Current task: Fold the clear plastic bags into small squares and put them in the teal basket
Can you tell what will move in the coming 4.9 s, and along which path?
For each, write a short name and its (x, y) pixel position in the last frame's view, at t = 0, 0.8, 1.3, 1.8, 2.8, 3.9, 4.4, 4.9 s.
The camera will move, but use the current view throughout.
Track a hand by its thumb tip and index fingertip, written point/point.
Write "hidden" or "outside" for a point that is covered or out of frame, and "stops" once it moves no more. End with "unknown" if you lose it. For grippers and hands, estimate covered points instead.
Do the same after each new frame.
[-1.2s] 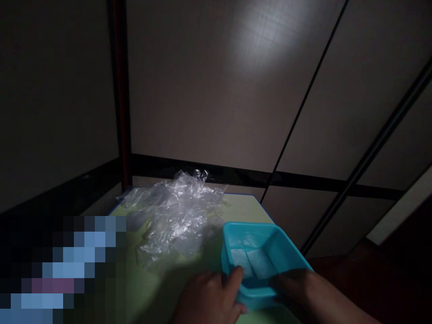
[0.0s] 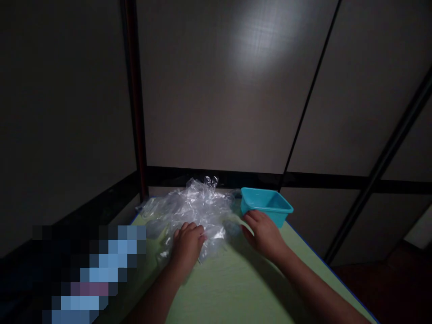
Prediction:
clear plastic bag: (205, 239) (212, 244) (202, 249) (226, 295) (227, 296) (235, 305) (237, 302) (242, 301)
right hand: (242, 226)/(241, 222) (218, 251)/(213, 235) (226, 252)/(222, 249) (255, 269)/(253, 270) (259, 256)/(258, 257) (258, 312)/(250, 275) (265, 313)/(256, 274) (266, 310)/(256, 275)

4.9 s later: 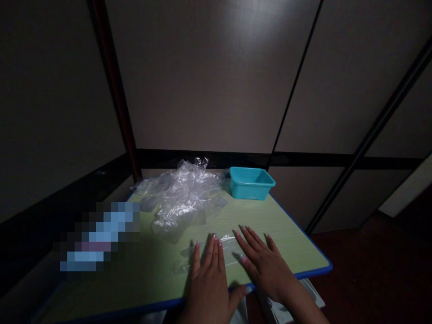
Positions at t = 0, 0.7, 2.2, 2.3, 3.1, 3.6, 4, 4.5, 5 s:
clear plastic bag: (223, 252) (226, 252) (217, 252) (217, 253) (214, 253) (217, 254) (214, 255) stops
left hand: (246, 285)/(224, 244) (248, 308)/(222, 245) (212, 291)/(211, 244) (209, 291)/(210, 245) (199, 277)/(194, 242) (235, 293)/(228, 249) (203, 286)/(214, 261) (199, 300)/(204, 254) (190, 298)/(200, 253)

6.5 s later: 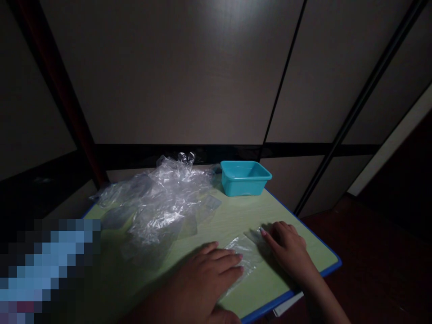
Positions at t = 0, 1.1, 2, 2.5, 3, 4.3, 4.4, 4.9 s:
clear plastic bag: (240, 257) (241, 255) (243, 255) (220, 270) (218, 276) (218, 276) (217, 276) (214, 276)
left hand: outside/(252, 274) outside/(253, 275) outside/(251, 267) (212, 239)/(210, 254) (205, 273)/(211, 230) (210, 271)/(210, 232) (210, 271)/(211, 232) (206, 271)/(211, 232)
right hand: (264, 231)/(271, 239) (281, 238)/(282, 219) (258, 265)/(253, 231) (245, 272)/(242, 235) (228, 299)/(218, 262) outside outside outside

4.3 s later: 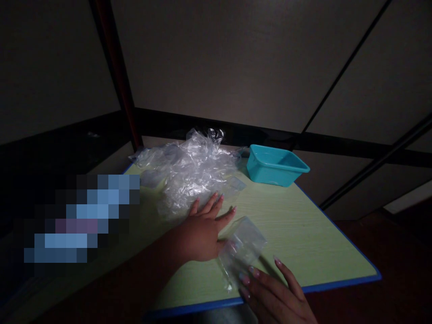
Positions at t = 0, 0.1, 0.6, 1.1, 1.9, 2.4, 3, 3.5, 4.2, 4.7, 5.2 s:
left hand: (234, 244)/(235, 210) (234, 244)/(236, 210) (229, 243)/(236, 210) (229, 244)/(236, 210) (224, 214)/(238, 203) (249, 258)/(263, 237) (249, 261)/(255, 229) (249, 262)/(252, 223) (255, 295)/(263, 227) (273, 287)/(269, 235) (258, 280)/(258, 221)
right hand: (255, 302)/(239, 295) (254, 301)/(234, 298) (243, 298)/(225, 289) (243, 307)/(228, 295) (246, 311)/(229, 295) (244, 315)/(227, 296) (267, 287)/(260, 251) (250, 296)/(243, 247) (248, 296)/(240, 257) (252, 272)/(242, 251) (258, 266)/(238, 253)

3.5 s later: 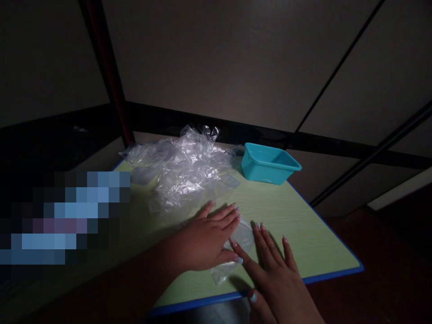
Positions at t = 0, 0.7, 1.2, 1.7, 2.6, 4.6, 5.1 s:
clear plastic bag: (234, 250) (236, 251) (240, 242) (238, 248) (231, 249) (226, 282) (239, 282)
left hand: (242, 259)/(245, 220) (246, 290)/(255, 224) (264, 282)/(261, 232) (250, 276)/(250, 219) (235, 295)/(246, 217) (250, 286)/(254, 226) (248, 237)/(259, 229)
right hand: (241, 291)/(236, 244) (240, 291)/(233, 254) (244, 268)/(235, 248) (250, 262)/(230, 250) (240, 277)/(224, 257) unknown

